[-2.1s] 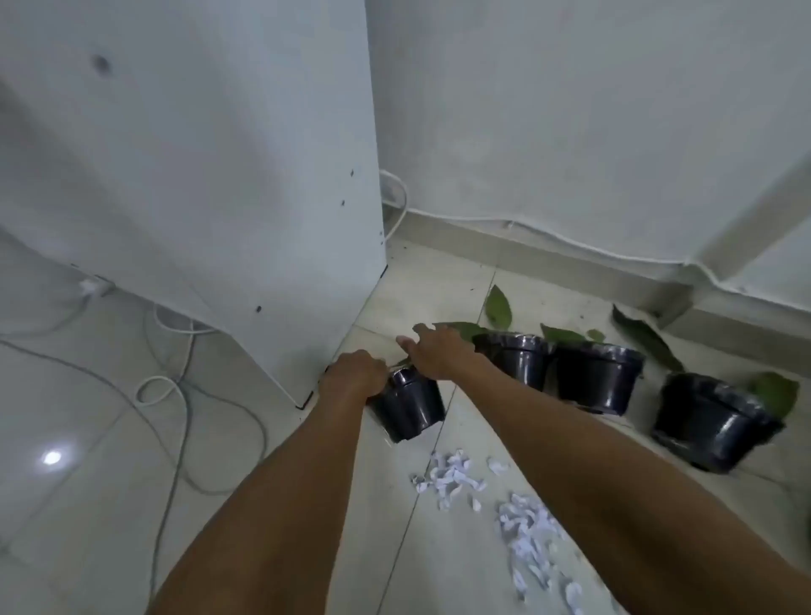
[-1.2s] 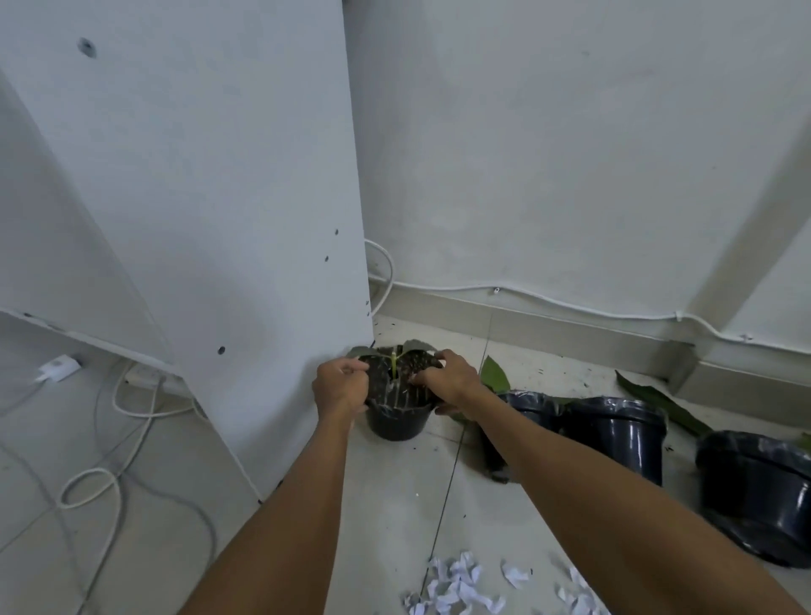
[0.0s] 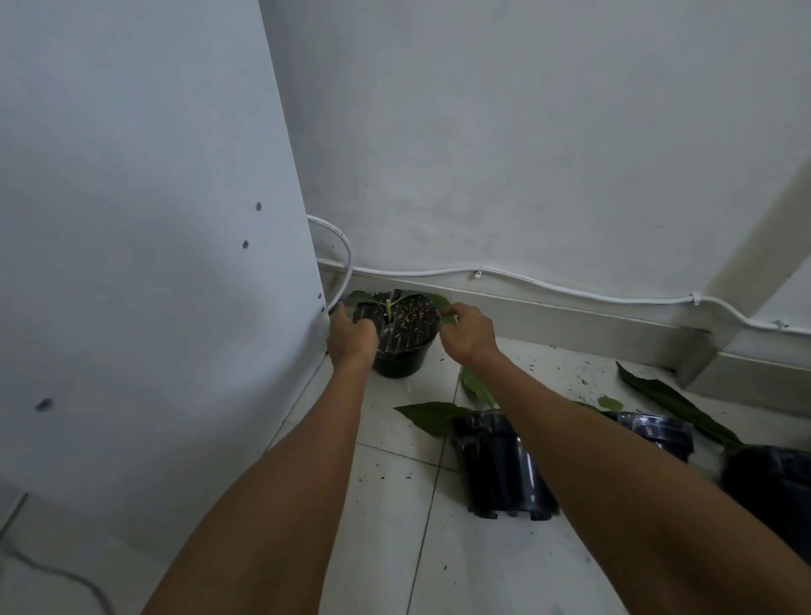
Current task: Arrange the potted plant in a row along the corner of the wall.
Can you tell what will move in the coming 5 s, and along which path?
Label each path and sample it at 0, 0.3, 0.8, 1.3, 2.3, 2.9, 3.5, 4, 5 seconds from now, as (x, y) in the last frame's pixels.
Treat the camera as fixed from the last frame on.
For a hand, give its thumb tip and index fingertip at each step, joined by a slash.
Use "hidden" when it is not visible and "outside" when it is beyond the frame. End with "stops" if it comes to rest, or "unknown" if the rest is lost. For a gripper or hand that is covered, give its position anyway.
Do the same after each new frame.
black pot with tall-leaved plant: (501, 465) (501, 465) (521, 483) (529, 394) (500, 371) (498, 367) (502, 367) (512, 368) (505, 373)
dark green leafy cutting: (450, 408) (450, 408) (502, 409) (557, 340) (519, 321) (500, 320) (484, 320) (494, 281) (464, 322)
left hand: (358, 329)/(339, 300) (433, 379)/(417, 374) (481, 410)/(469, 424) (491, 393)/(486, 370) (474, 385)/(454, 357) (463, 378)/(446, 355) (463, 373)/(458, 367) (480, 379)/(466, 369) (479, 369)/(469, 364)
right hand: (447, 326)/(445, 313) (531, 370)/(530, 366) (538, 411)/(545, 426) (555, 384)/(563, 395) (528, 374)/(541, 354) (508, 307)/(498, 300) (523, 286)/(526, 272) (541, 296)/(548, 297) (510, 340)/(502, 331)

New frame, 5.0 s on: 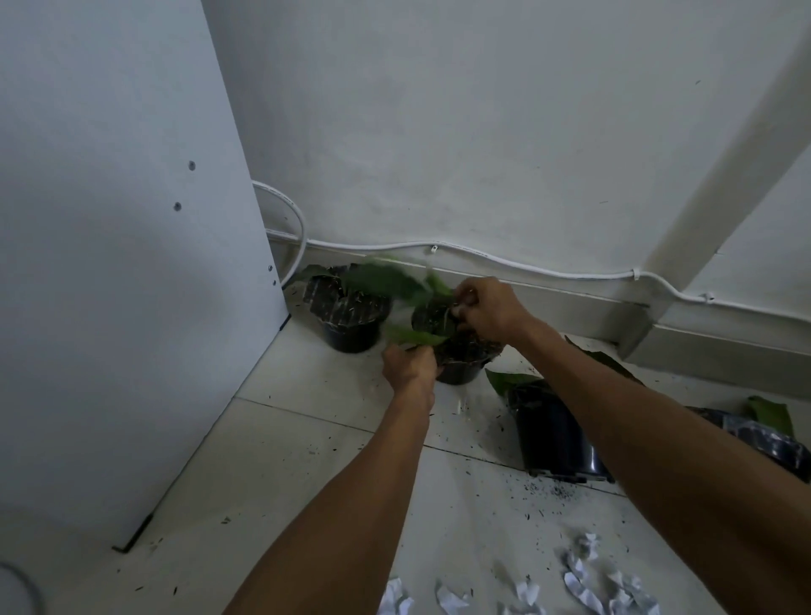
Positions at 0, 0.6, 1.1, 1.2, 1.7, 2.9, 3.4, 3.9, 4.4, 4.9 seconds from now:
black pot with tall-leaved plant: (456, 345) (454, 337) (452, 331) (452, 330) (449, 325) (453, 319) stops
black pot with light green leafy plant: (558, 434) (558, 434) (558, 434) (558, 434) (558, 434) (585, 362) (555, 340) stops
black pot with wide-spreading leaves: (758, 440) (758, 440) (758, 440) (758, 440) (758, 440) (758, 440) (758, 440) (758, 440) (741, 474) (749, 408)
dark green leafy cutting: (416, 294) (440, 300) (442, 300) (442, 295) (439, 279) (460, 268) stops
left hand: (432, 341)/(423, 337) (428, 333)/(413, 324) (433, 327)/(432, 321) (439, 332)/(429, 319) (441, 327)/(419, 308) (558, 362)/(550, 325) (534, 347)/(511, 318) (644, 384)/(572, 348) (714, 397)/(700, 417) (730, 412)/(741, 383)
right hand: (462, 313)/(455, 304) (462, 303)/(472, 300) (449, 308)/(453, 300) (446, 302)/(450, 294) (449, 300)/(452, 290) (637, 370)/(627, 365) (592, 353)/(590, 350) (810, 400)/(800, 410) (787, 427)/(776, 443) (810, 441)/outside

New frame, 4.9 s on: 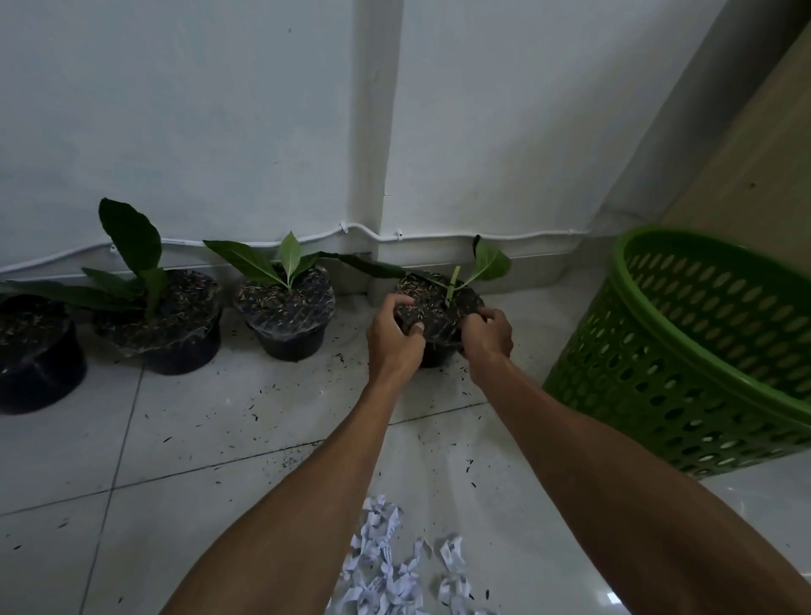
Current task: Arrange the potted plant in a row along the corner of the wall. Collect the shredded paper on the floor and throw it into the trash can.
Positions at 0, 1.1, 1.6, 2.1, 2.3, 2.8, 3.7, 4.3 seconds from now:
bunch of shredded white paper: (378, 564) (378, 564) outside outside outside (282, 531) (715, 267) (609, 438)
left hand: (419, 326)/(417, 300) (287, 515)/(262, 461) outside outside outside outside (771, 294)/(760, 268) (723, 308)/(710, 275)
right hand: (473, 327)/(477, 311) (351, 526)/(371, 465) outside/(256, 577) outside outside/(221, 613) (267, 606)/(266, 570) (789, 306)/(780, 266) (759, 331)/(755, 285)

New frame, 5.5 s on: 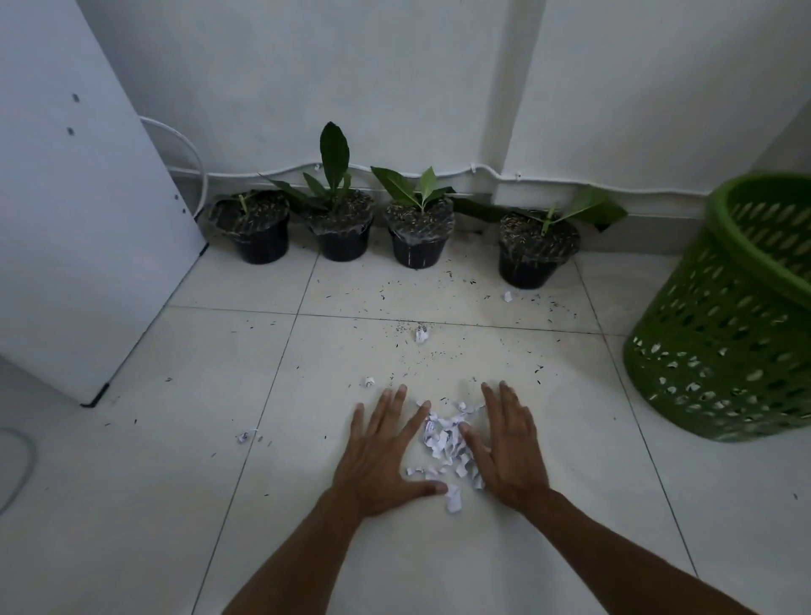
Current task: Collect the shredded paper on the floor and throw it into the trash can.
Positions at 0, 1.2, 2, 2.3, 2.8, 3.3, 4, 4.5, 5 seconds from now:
bunch of shredded white paper: (451, 444) (391, 399) (391, 399) (404, 385) (411, 346) (414, 328) (429, 333) (431, 337) (423, 330)
left hand: (446, 484)/(423, 400) (296, 373)/(287, 351) (279, 421)/(255, 396) (366, 380)/(354, 353) (416, 387)/(393, 331) (408, 357)/(405, 331) (392, 354)/(394, 349) (417, 354)/(413, 347) (381, 352)/(376, 355)
right hand: (469, 423)/(488, 385) (366, 337)/(370, 318) (349, 400)/(333, 388) (413, 373)/(410, 341) (421, 380)/(433, 334) (426, 356)/(426, 335) (457, 359)/(461, 345) (448, 357)/(452, 350) (474, 353)/(474, 342)

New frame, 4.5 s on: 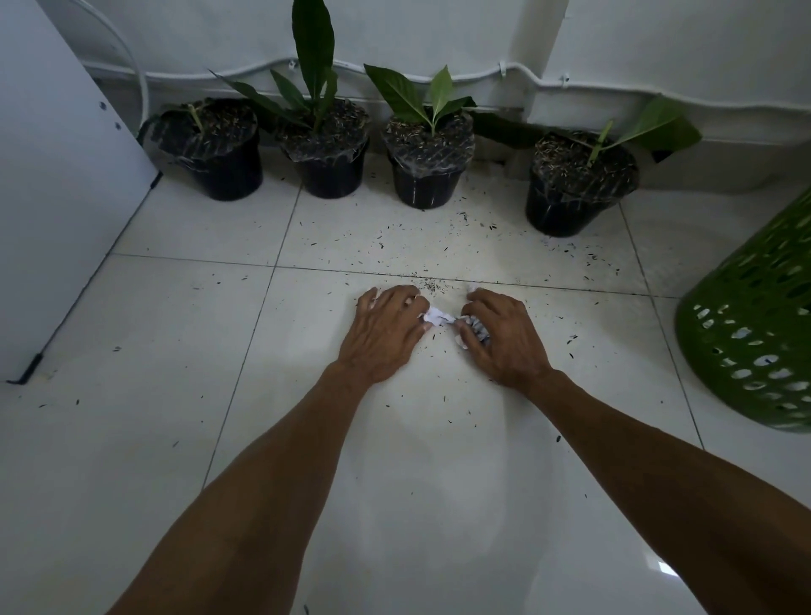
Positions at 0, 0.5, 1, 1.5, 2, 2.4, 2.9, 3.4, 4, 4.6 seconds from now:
bunch of shredded white paper: (452, 322) (440, 311) (440, 302) (424, 315) (396, 309) (402, 306) (404, 319) outside outside outside
left hand: (424, 320)/(419, 311) (379, 317)/(373, 321) (402, 317)/(397, 315) (411, 323)/(398, 307) (380, 325)/(360, 296) (390, 323)/(394, 309) (390, 308)/(383, 316) (810, 14)/(756, 38) outside outside
right hand: (463, 325)/(466, 314) (495, 320)/(495, 306) (475, 316)/(482, 301) (473, 313)/(484, 287) (486, 314)/(504, 294) (493, 314)/(503, 311) (525, 309)/(526, 333) outside outside outside

